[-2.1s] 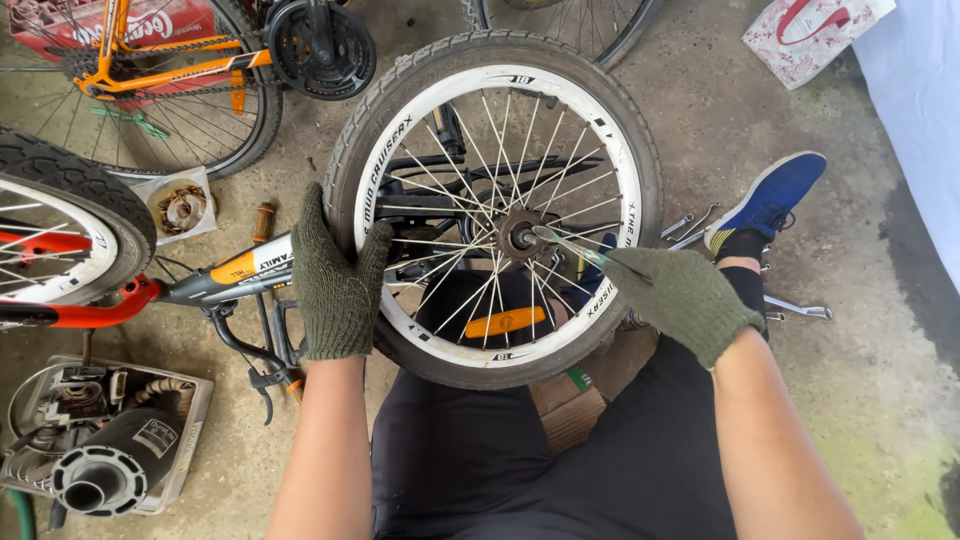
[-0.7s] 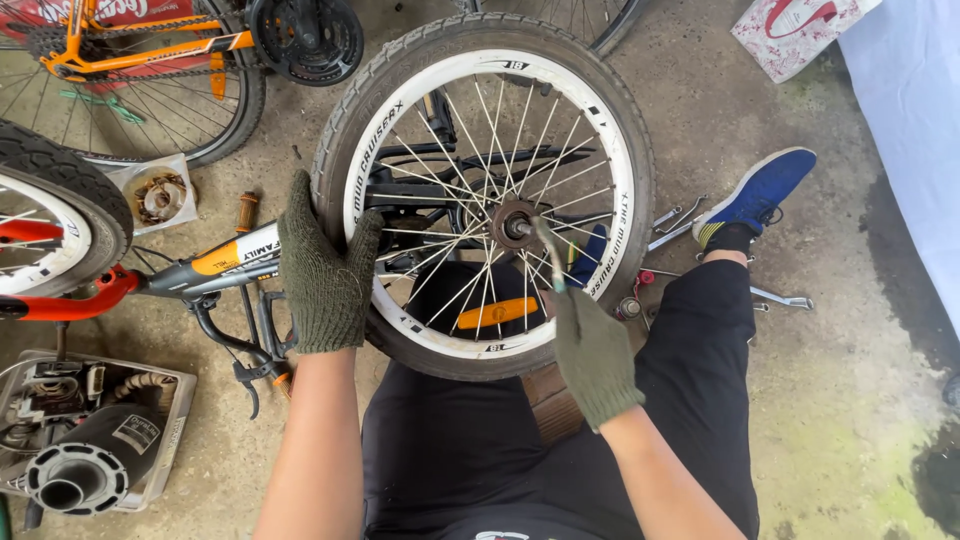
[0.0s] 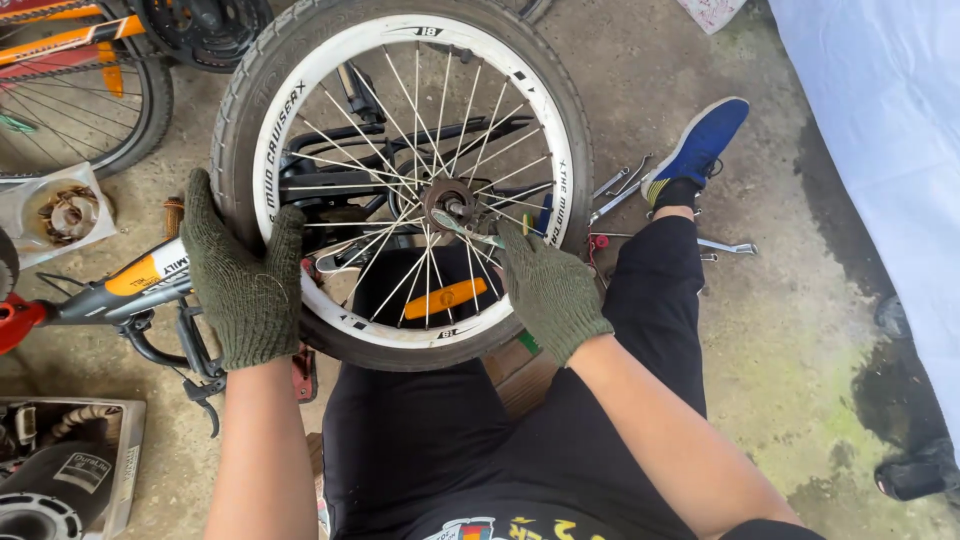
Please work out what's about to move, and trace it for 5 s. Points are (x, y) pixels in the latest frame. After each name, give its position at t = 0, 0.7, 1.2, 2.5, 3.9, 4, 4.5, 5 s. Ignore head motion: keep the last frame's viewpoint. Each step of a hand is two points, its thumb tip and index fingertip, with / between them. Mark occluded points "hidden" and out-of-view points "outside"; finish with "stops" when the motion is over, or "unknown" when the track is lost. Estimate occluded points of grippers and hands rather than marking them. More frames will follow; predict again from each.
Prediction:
small bicycle wheel with white rim: (408, 180) (423, 192) (433, 187) (432, 189) (432, 183) (432, 182) (429, 184) (439, 191)
white and green toothbrush: (473, 234) (511, 228) (479, 166) (483, 155) (459, 152) (460, 145) (461, 151) (539, 180)
left hand: (296, 201)/(187, 172) (314, 223)/(252, 175) (317, 215)/(313, 183) (531, 334)/(527, 289) (561, 304)/(563, 287) (564, 303)/(565, 288) (431, 257)/(437, 227) (322, 184)/(253, 136)
right hand: (500, 266)/(513, 216) (507, 255)/(512, 227) (456, 187)/(471, 169) (458, 194)/(458, 192) (445, 193)/(444, 190) (445, 194)/(442, 188) (444, 188)/(448, 162) (477, 218)/(469, 191)

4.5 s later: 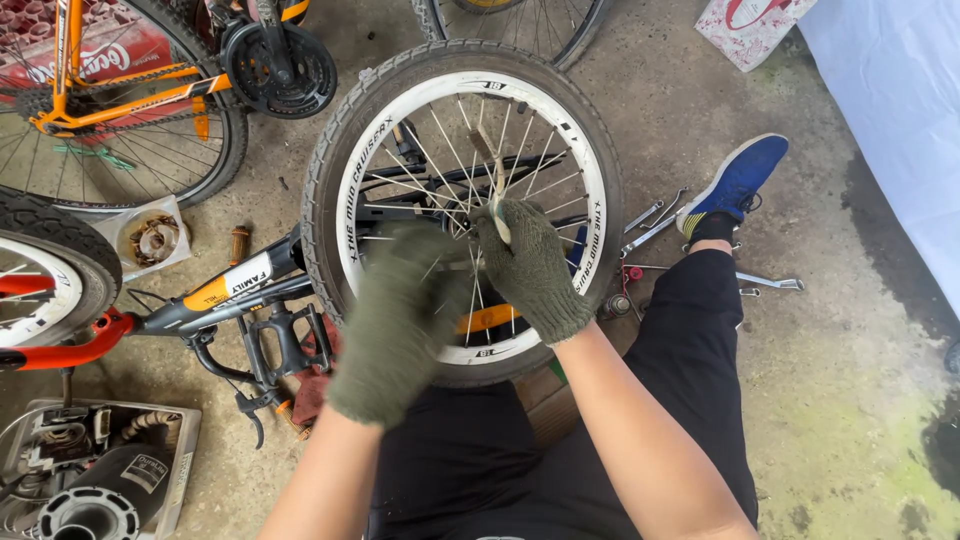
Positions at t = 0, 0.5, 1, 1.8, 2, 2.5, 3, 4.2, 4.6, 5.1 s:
small bicycle wheel with white rim: (466, 213) (477, 220) (471, 219) (471, 217) (470, 218) (471, 219) (484, 214) (608, 328) (616, 330) (635, 291)
white and green toothbrush: (498, 183) (571, 211) (528, 251) (526, 244) (525, 269) (528, 257) (566, 283) (798, 300) (796, 293) (824, 235)
left hand: (469, 281)/(476, 253) (371, 212)/(315, 169) (376, 218)/(321, 174) (382, 218)/(323, 174) (377, 215)/(320, 174) (375, 245)/(291, 223) (404, 254)/(346, 221) (631, 416)/(657, 370) (505, 352)/(485, 313) (523, 348)/(532, 363)
right hand: (481, 217)/(485, 193) (512, 246)/(505, 220) (511, 312)/(528, 279) (516, 286)/(522, 272) (514, 316)/(520, 301) (519, 311)/(518, 284) (549, 324)/(574, 301) (767, 311)/(740, 311) (762, 316)/(755, 301) (749, 276)/(777, 247)

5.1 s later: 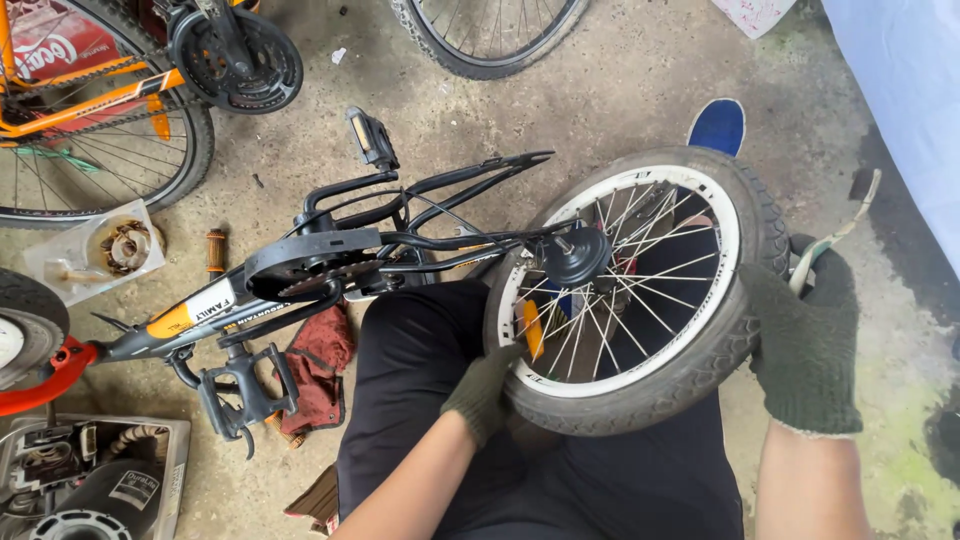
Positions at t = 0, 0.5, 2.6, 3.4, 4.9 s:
small bicycle wheel with white rim: (630, 288) (662, 258) (622, 279) (575, 309) (564, 314)
white and green toothbrush: (840, 233) (896, 167) hidden (705, 325) (633, 304)
left hand: (513, 347)/(523, 359) (535, 343)/(538, 343) (464, 300)/(413, 246) (464, 313)/(412, 248) (607, 316)/(596, 247)
right hand: (755, 278)/(786, 243) (738, 240)/(817, 188) unknown

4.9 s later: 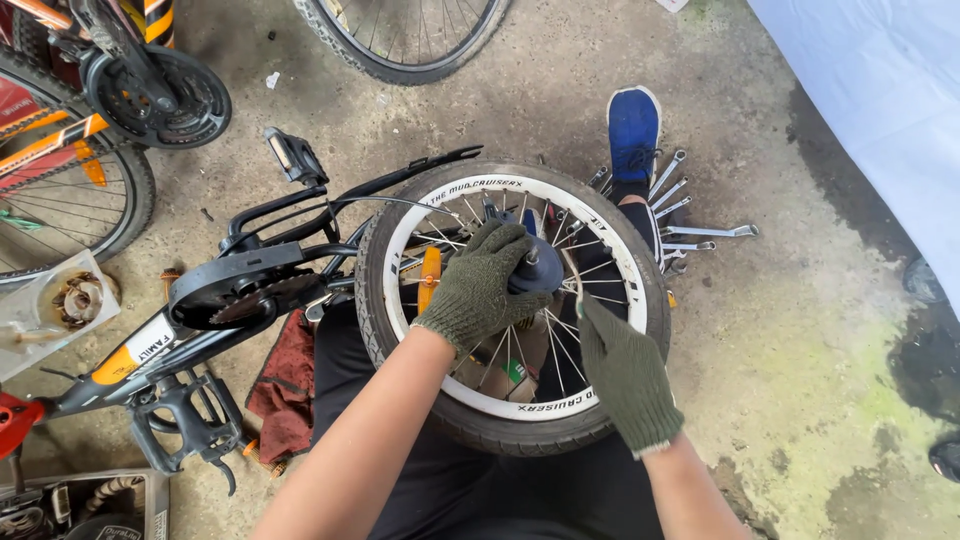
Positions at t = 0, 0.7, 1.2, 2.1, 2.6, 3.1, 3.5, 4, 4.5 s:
white and green toothbrush: (578, 285) (581, 296) (558, 286) (516, 257) (505, 231) (514, 241) (577, 296) stops
left hand: (553, 301)/(535, 234) (550, 271)/(509, 210) (528, 288)/(487, 201) (510, 335)/(524, 270) (515, 331)/(525, 277) (513, 327)/(515, 257) (539, 307)/(524, 207) (549, 314)/(574, 243) (555, 306)/(575, 239)
right hand: (585, 327)/(582, 300) (601, 337)/(597, 311) (570, 335)/(563, 300) (544, 304)/(539, 268) (508, 268)/(492, 239) (549, 271)/(529, 244) (586, 303)/(578, 292) (587, 329)/(579, 315) (584, 322)/(569, 313)

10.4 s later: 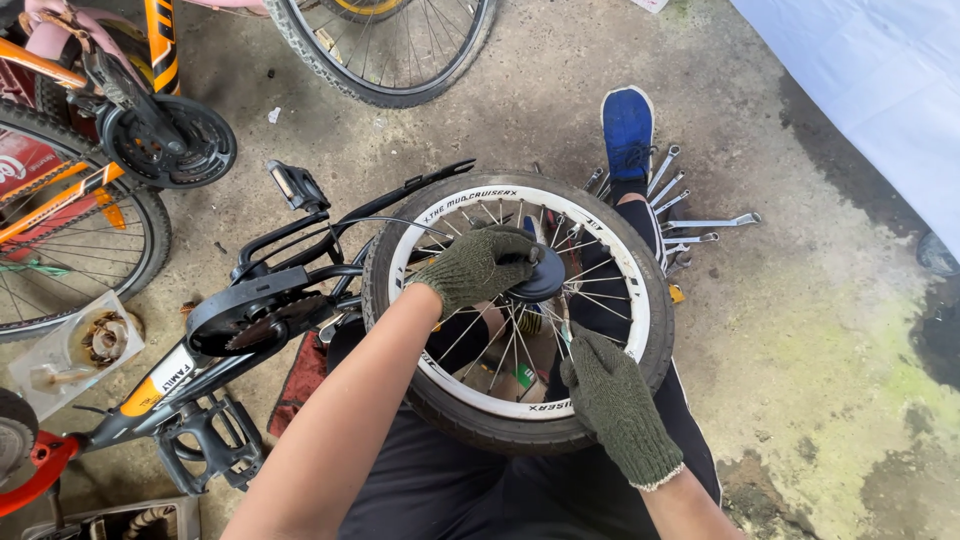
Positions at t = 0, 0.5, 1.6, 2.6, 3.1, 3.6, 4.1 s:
white and green toothbrush: (566, 324) (566, 325) (566, 325) (565, 326) (563, 327) (592, 262) (530, 224)
left hand: (528, 273)/(537, 257) (532, 273)/(530, 257) (532, 271)/(534, 255) (532, 273)/(535, 258) (536, 274)/(523, 257) (544, 293)/(534, 243) (539, 293)/(540, 243)
right hand: (573, 352)/(562, 336) (573, 354)/(560, 337) (571, 360)/(561, 335) (574, 356)/(561, 337) (569, 361)/(561, 334) (591, 306)/(589, 288) (518, 272)/(538, 235)

